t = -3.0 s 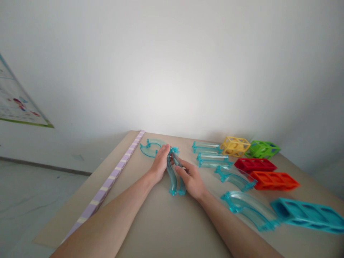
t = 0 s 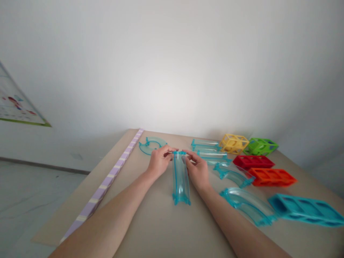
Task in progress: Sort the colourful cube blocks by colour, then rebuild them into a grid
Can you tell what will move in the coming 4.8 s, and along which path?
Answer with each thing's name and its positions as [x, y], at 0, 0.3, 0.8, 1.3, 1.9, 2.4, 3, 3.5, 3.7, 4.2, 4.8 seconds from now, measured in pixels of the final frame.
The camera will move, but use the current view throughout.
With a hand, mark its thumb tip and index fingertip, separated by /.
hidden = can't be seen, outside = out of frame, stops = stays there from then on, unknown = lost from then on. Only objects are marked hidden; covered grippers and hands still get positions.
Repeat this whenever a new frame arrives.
translucent teal wavy track tube: [181, 177] [177, 179] [176, 149] [184, 143] [176, 150] [176, 149] [175, 158] [182, 153] [183, 153] [184, 149] [183, 147]
left hand: [176, 153]/[177, 154] [174, 153]/[178, 153] [181, 157]/[177, 160] [178, 155]/[175, 157] [177, 157]/[177, 158] [176, 152]/[174, 155] [163, 144]/[163, 142] [180, 157]/[180, 146] [180, 157]/[179, 146] [182, 162]/[183, 148] [177, 160]/[182, 149]
right hand: [184, 156]/[182, 152] [185, 156]/[183, 154] [185, 155]/[184, 160] [184, 156]/[187, 165] [184, 156]/[184, 164] [184, 154]/[183, 163] [187, 154]/[177, 151] [186, 154]/[181, 155] [185, 155]/[180, 157] [185, 156]/[185, 151] [184, 161]/[178, 154]

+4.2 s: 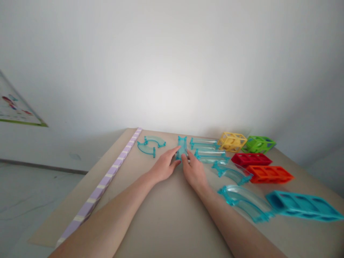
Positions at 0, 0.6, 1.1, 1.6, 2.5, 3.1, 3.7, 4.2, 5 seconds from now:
translucent teal wavy track tube: [182, 148] [181, 145] [180, 145] [183, 140] stops
translucent teal curved track half: [145, 150] [145, 150] [143, 149] [140, 152] [156, 177] [164, 177] [165, 165] [173, 165] [172, 167]
translucent teal curved track half: [155, 140] [155, 140] [155, 140] [155, 143] [170, 167] [178, 164] stops
left hand: [180, 161]/[182, 147] [176, 159]/[180, 148] [164, 154]/[166, 144] [166, 152]/[163, 147] [168, 151]/[168, 157] [165, 153]/[165, 150] [173, 146]/[173, 147] [178, 153]/[178, 146] [177, 155]/[176, 147]
right hand: [183, 155]/[183, 150] [182, 160]/[177, 153] [182, 161]/[174, 154] [179, 165]/[171, 161] [178, 164]/[175, 153] [183, 161]/[180, 163] [180, 158]/[181, 167] [181, 157]/[181, 165] [177, 157]/[177, 170]

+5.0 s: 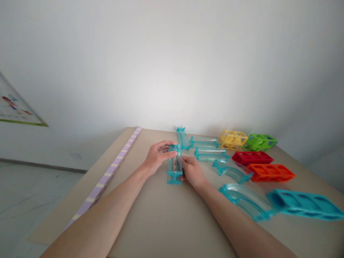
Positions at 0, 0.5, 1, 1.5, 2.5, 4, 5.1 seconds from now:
translucent teal curved track half: [171, 166] [181, 157] [192, 175] [201, 174] stops
translucent teal curved track half: [178, 165] [183, 156] [193, 170] [202, 169] [200, 167] stops
purple and white snake puzzle: [110, 173] [110, 173] [110, 173] [110, 173] [105, 175] [148, 144] [155, 137]
left hand: [177, 154]/[176, 145] [179, 156]/[178, 145] [182, 172]/[188, 171] [188, 179]/[196, 171] [127, 149]/[125, 146] [150, 133]/[157, 142] [150, 132]/[154, 159]
right hand: [176, 156]/[177, 168] [172, 179]/[163, 176] [162, 187]/[153, 186] [161, 191]/[151, 189] [162, 189]/[152, 188] [158, 177]/[155, 183] [156, 183]/[151, 187]

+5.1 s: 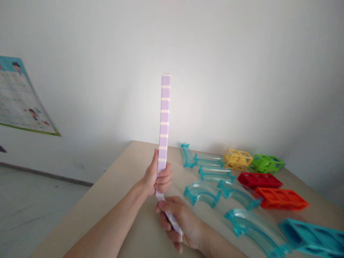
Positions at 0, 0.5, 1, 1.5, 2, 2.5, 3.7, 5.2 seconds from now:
purple and white snake puzzle: [162, 156] [161, 154] [166, 154] [174, 152] [222, 164] [191, 216] [190, 224] [191, 223]
left hand: [157, 150]/[159, 177] [156, 151]/[161, 174] [160, 150]/[165, 174] [166, 153]/[176, 174] [178, 163]/[173, 185] [173, 161]/[172, 177] [181, 171]/[175, 174] [183, 167]/[179, 171]
right hand: [160, 203]/[154, 207] [167, 195]/[153, 205] [166, 196]/[153, 204] [170, 194]/[161, 200] [176, 183]/[169, 204] [179, 190]/[169, 195] [177, 180]/[173, 190] [185, 177]/[177, 187]

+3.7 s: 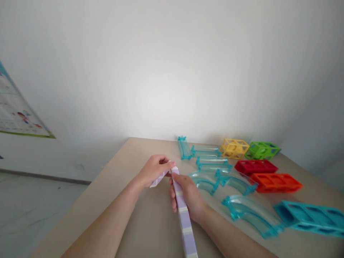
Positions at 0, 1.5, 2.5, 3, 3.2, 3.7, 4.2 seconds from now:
purple and white snake puzzle: [184, 214] [184, 214] [168, 214] [168, 214] [169, 216] [180, 217] [177, 224]
left hand: [177, 163]/[172, 167] [178, 159]/[175, 164] [166, 149]/[172, 158] [159, 144]/[163, 156] [158, 145]/[163, 156] [163, 148]/[165, 160] [172, 155]/[169, 168]
right hand: [174, 173]/[170, 183] [181, 169]/[173, 180] [160, 186]/[165, 202] [161, 185]/[159, 202] [161, 185]/[161, 204] [168, 183]/[163, 200] [164, 183]/[156, 190]

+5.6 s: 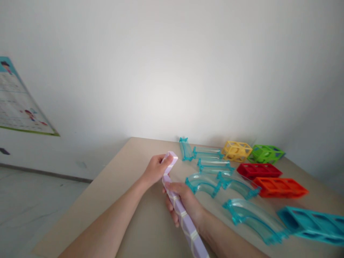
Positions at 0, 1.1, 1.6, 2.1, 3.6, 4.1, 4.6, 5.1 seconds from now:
purple and white snake puzzle: [184, 218] [189, 210] [189, 211] [187, 212] [200, 212] [190, 216] [185, 211] [187, 210]
left hand: [173, 156]/[169, 170] [169, 166]/[176, 162] [175, 166]/[176, 166] [175, 164]/[174, 163] [172, 164]/[173, 160] [178, 172]/[179, 164] [181, 182]/[182, 162] [174, 176]/[179, 161]
right hand: [167, 182]/[162, 192] [180, 172]/[174, 182] [181, 169]/[175, 180] [179, 170]/[172, 181] [178, 172]/[172, 178] [175, 173]/[172, 181] [179, 169]/[175, 185] [180, 170]/[174, 180]

